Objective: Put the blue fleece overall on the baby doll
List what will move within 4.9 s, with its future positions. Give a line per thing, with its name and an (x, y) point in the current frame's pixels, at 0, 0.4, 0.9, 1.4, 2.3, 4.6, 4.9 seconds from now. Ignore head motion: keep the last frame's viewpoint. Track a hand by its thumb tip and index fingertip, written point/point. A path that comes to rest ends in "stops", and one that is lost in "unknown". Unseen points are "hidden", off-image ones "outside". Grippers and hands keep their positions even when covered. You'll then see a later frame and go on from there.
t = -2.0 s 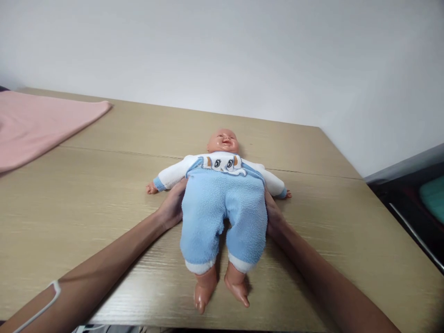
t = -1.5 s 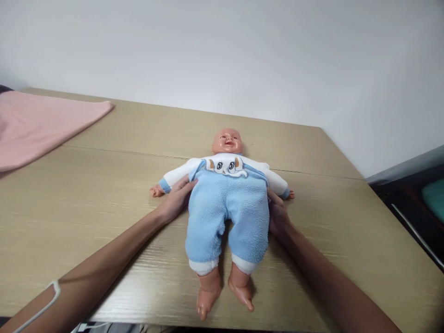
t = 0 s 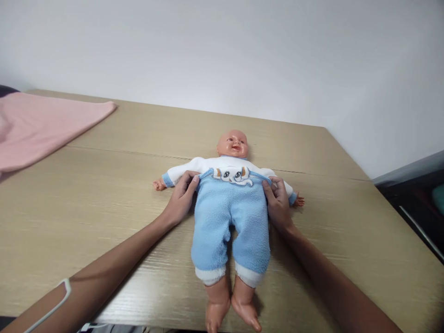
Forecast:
left hand: (200, 175)/(201, 181) (199, 172)/(197, 178) (197, 173)/(196, 174) (197, 177)/(197, 178) (185, 183)/(187, 180) unknown
right hand: (261, 180)/(264, 182) (259, 182)/(261, 183) (205, 158)/(200, 157) (189, 171)/(184, 169) (209, 159)/(194, 160) (230, 160)/(230, 161) (231, 160)/(230, 161)

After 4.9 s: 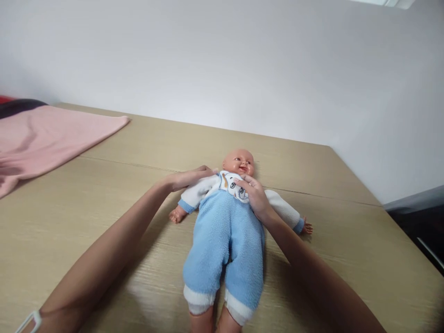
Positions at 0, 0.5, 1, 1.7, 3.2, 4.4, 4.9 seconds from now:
left hand: (219, 170)/(215, 177) (212, 184)/(211, 179) (209, 183)/(197, 179) (270, 204)/(265, 198) (278, 202)/(275, 199) (257, 184)/(257, 183) (251, 177)/(254, 176)
right hand: (232, 178)/(232, 179) (239, 184)/(243, 185) (266, 208)/(267, 207) (279, 223)/(284, 201) (266, 215)/(264, 203) unknown

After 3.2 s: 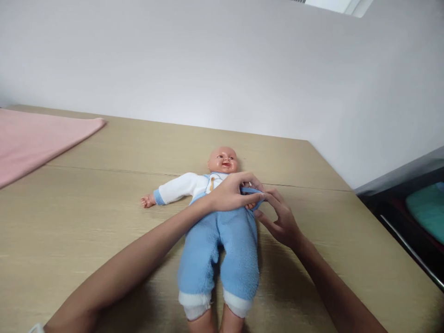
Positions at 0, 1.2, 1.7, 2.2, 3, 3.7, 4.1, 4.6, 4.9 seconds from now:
left hand: (264, 195)/(262, 192) (244, 180)/(244, 179) (238, 174)/(240, 172) (234, 174)/(239, 173) (229, 184)/(228, 180) (189, 194)/(186, 199) (189, 227)/(186, 216) outside/(197, 284) outside/(192, 293)

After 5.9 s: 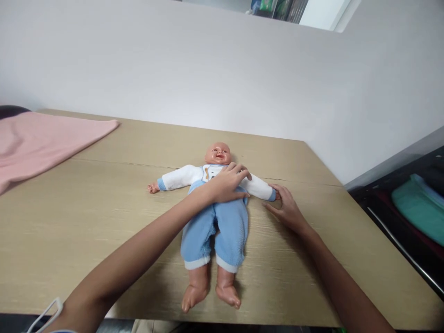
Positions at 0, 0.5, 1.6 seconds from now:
baby doll: (217, 192) (217, 192) (208, 187)
blue fleece overall: (216, 218) (216, 218) (206, 215)
left hand: (248, 194)/(251, 180) (249, 187)/(253, 175) (212, 151)/(213, 147)
right hand: (265, 200)/(269, 186) (264, 189)/(273, 175) (227, 188)/(223, 188)

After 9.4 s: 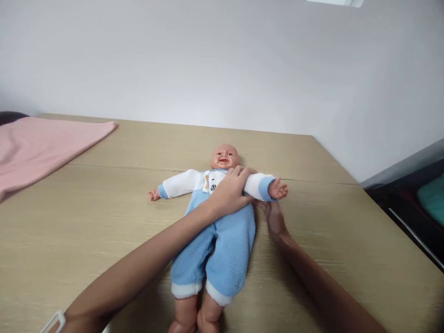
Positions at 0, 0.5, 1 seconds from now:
left hand: (254, 194)/(259, 175) (213, 178)/(211, 169) (203, 184)/(194, 190)
right hand: (266, 188)/(255, 191) (279, 178)/(258, 187) (250, 192)/(248, 185)

